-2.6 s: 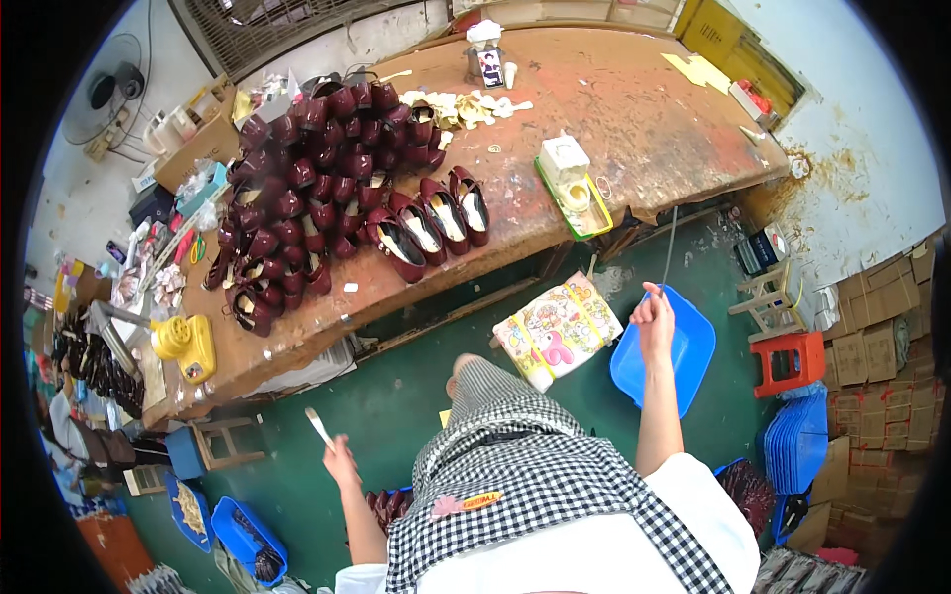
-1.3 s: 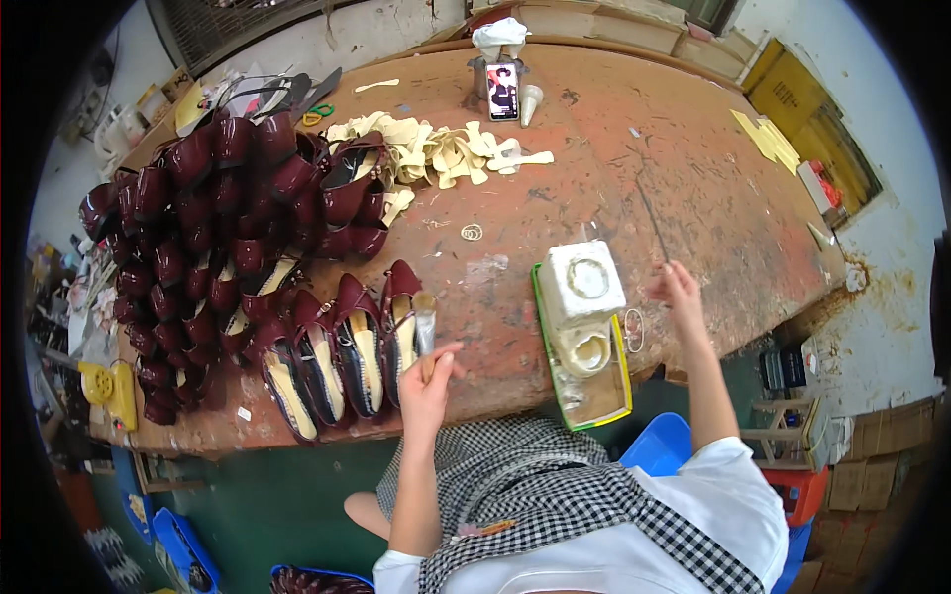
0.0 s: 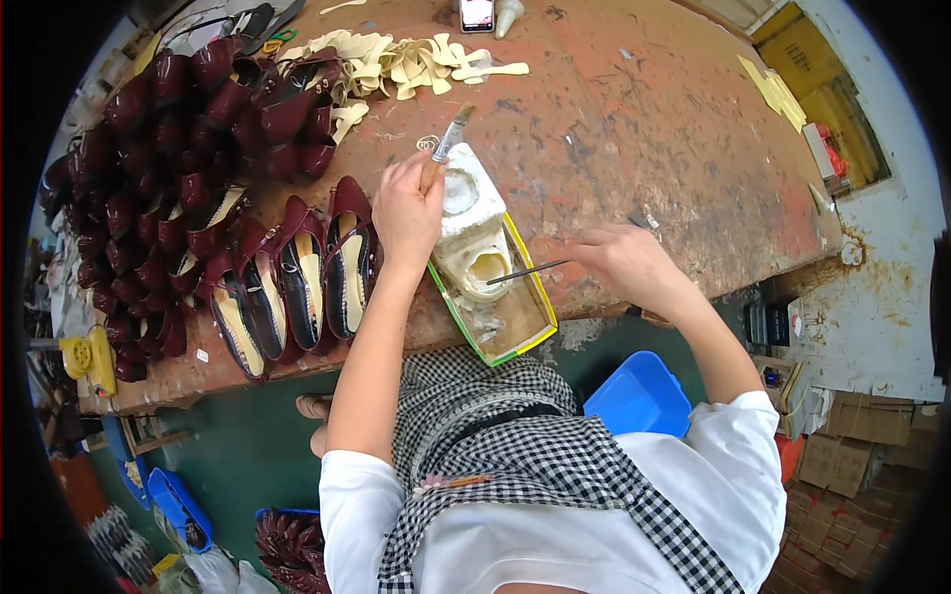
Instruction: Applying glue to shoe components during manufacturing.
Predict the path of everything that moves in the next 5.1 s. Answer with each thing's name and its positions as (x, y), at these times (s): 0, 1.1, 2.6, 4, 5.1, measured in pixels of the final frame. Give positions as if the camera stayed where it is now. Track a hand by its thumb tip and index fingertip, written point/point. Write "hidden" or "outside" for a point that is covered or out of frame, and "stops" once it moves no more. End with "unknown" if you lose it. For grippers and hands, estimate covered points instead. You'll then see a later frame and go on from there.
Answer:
wooden-handled glue brush: (440, 154) (429, 154) (434, 154) (436, 151) (416, 165)
thin hooked metal rod: (565, 261) (544, 277) (540, 273) (553, 269) (532, 306)
left hand: (439, 173)/(432, 159) (433, 170)/(434, 160) (436, 170)/(437, 159) (436, 171)/(432, 160) (423, 183)/(410, 174)
right hand: (585, 270)/(564, 249) (554, 290)/(543, 272) (544, 277)/(544, 267) (557, 275)/(555, 266) (530, 311)/(529, 299)

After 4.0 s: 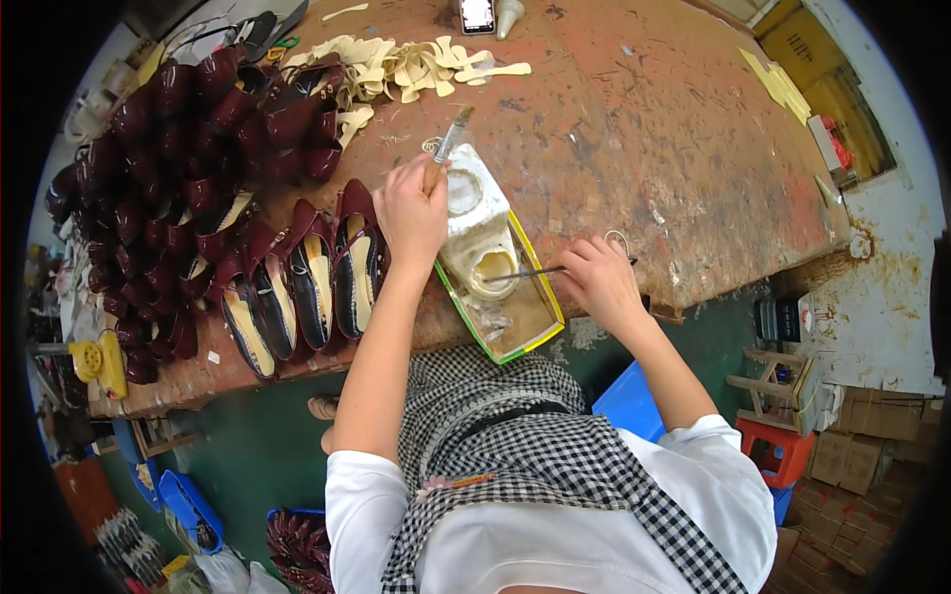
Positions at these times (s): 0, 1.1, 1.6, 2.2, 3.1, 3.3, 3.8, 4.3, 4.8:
wooden-handled glue brush: (441, 154) (421, 168) (423, 168) (424, 168) (422, 169) (423, 168) (423, 167) (422, 169) (444, 153)
thin hooked metal rod: (559, 269) (539, 305) (546, 285) (550, 278) (551, 284) (551, 284) (548, 261) (546, 254) (544, 252)
left hand: (442, 174)/(437, 163) (429, 186)/(416, 177) (426, 188)/(417, 178) (429, 188)/(416, 179) (428, 189)/(414, 179) (427, 189)/(413, 179) (427, 190)/(413, 178) (427, 189)/(415, 179) (445, 171)/(438, 160)
right hand: (563, 274)/(561, 265) (537, 310)/(536, 298) (548, 292)/(548, 283) (551, 285)/(553, 278) (549, 289)/(550, 278) (549, 292)/(548, 280) (542, 270)/(545, 259) (534, 253)/(548, 250) (535, 255)/(546, 245)

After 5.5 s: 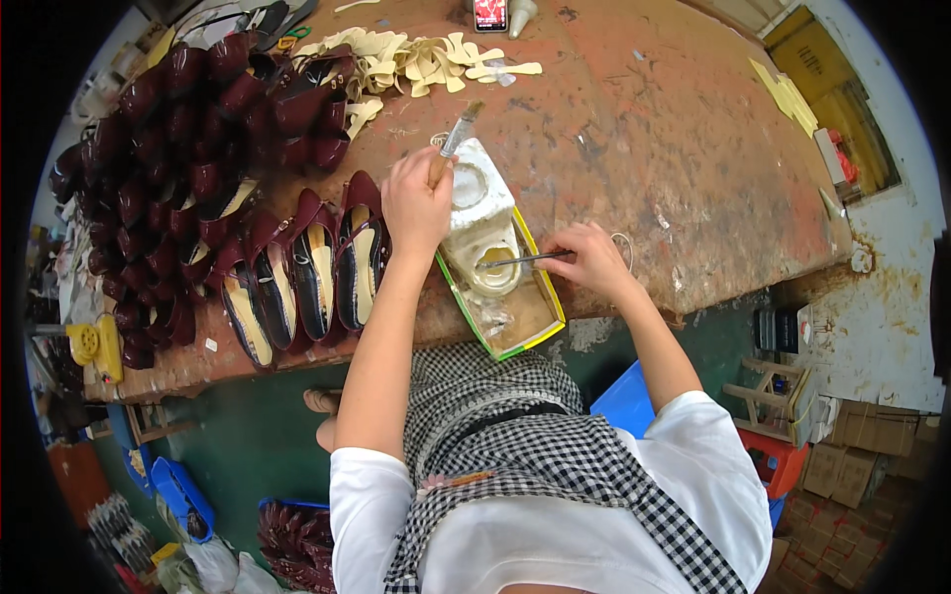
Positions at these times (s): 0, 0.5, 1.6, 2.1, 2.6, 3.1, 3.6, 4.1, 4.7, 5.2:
thin hooked metal rod: (550, 255) (550, 256) (544, 259) (548, 271) (559, 254) (559, 256) (561, 255) (568, 242) (578, 238) (569, 231)
right hand: (541, 265)/(551, 256) (542, 265)/(552, 254) (546, 265)/(547, 256) (552, 275)/(554, 267) (559, 260)/(564, 250) (559, 264)/(562, 252) (556, 262)/(557, 251) (564, 251)/(564, 243) (571, 246)/(574, 237) (561, 241)/(568, 233)

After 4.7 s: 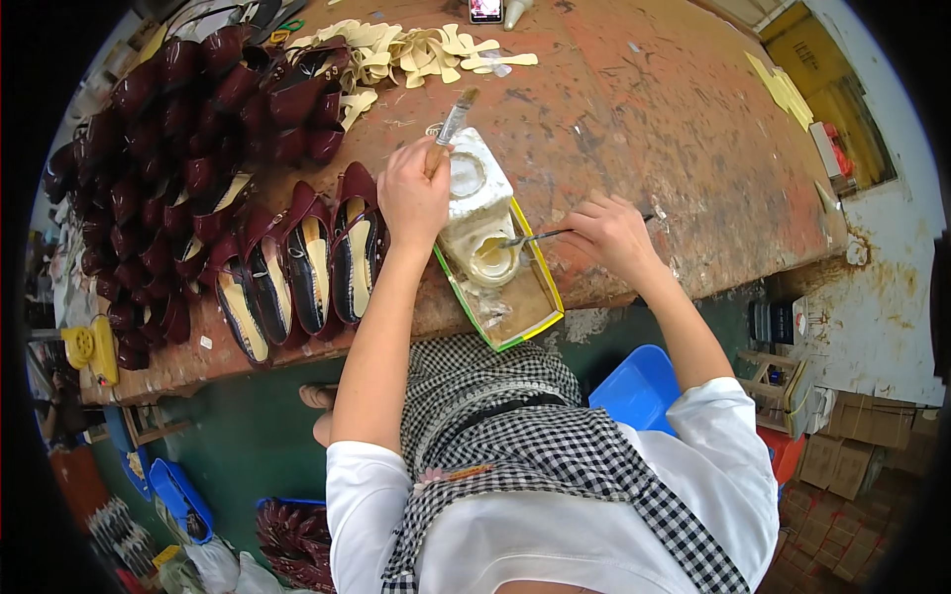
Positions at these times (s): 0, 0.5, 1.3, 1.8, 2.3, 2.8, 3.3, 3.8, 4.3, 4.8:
thin hooked metal rod: (572, 229) (564, 222) (567, 219) (564, 200) (562, 217) (557, 222) (556, 225) (556, 229) stops
right hand: (566, 237)/(568, 228) (556, 232)/(563, 223) (558, 232)/(559, 221) (565, 216)/(562, 212) (558, 225)/(565, 218) (552, 228)/(553, 220) (551, 234)/(552, 226) (549, 239)/(553, 232) stops

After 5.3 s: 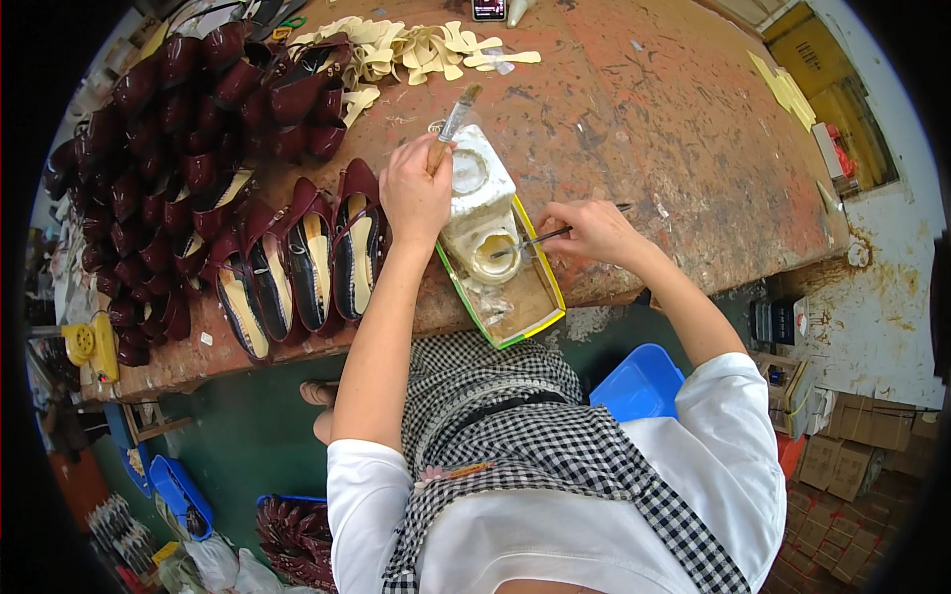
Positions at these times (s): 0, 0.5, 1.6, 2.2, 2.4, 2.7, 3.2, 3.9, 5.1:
wooden-handled glue brush: (446, 135) (446, 135) (446, 135) (446, 135) (448, 134) (446, 134) (447, 135) (446, 134) (479, 155)
thin hooked metal rod: (559, 232) (559, 233) (559, 231) (560, 233) (557, 228) (559, 235) (560, 239) (557, 243) (579, 271)
white plastic glue container: (477, 202) (478, 202) (477, 202) (478, 201) (478, 201) (477, 201) (478, 200) (479, 200) (474, 230)
left hand: (449, 152)/(444, 142) (449, 152)/(445, 142) (450, 151)/(441, 140) (450, 151)/(443, 142) (451, 150)/(445, 141) (449, 151)/(443, 141) (449, 152)/(445, 141) (448, 152)/(448, 143) (460, 170)/(454, 152)
right hand: (548, 242)/(550, 234) (549, 244)/(552, 235) (547, 239)/(549, 230) (547, 246)/(551, 237) (547, 241)/(550, 228) (545, 244)/(548, 233) (546, 244)/(547, 235) (549, 253)/(546, 247) (568, 278)/(562, 260)

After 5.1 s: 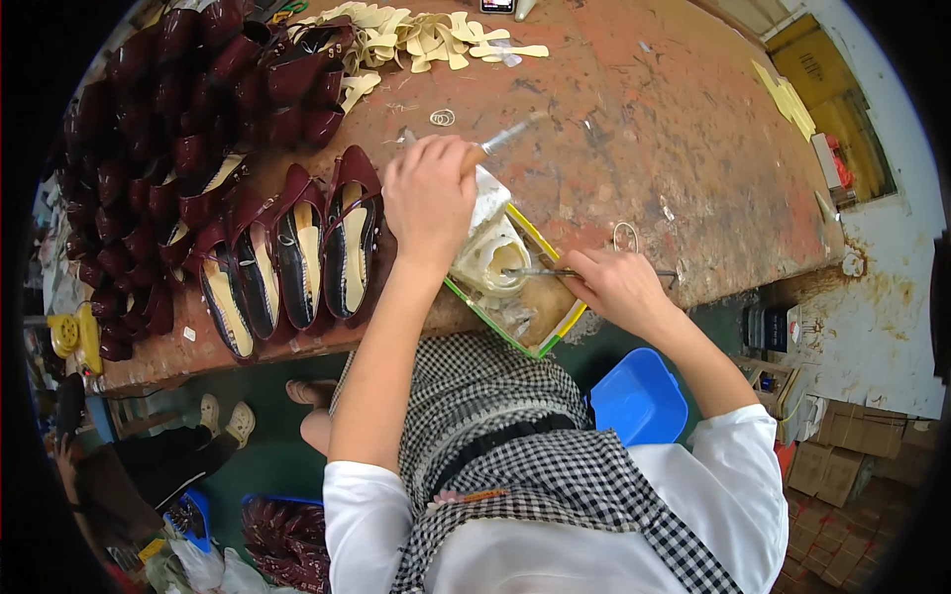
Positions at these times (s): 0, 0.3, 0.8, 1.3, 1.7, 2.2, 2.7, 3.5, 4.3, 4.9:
thin hooked metal rod: (585, 273) (583, 273) (582, 271) (579, 259) (570, 273) (584, 251) (582, 254) (577, 253) (586, 240) (592, 246)
right hand: (573, 281)/(568, 262) (569, 280)/(582, 271) (569, 280)/(580, 262) (568, 266)/(577, 255) (564, 274)/(565, 266) (570, 259)/(576, 250) (572, 261)/(579, 250) (576, 262)/(579, 250) (582, 252)/(575, 235) (581, 253)/(592, 246)

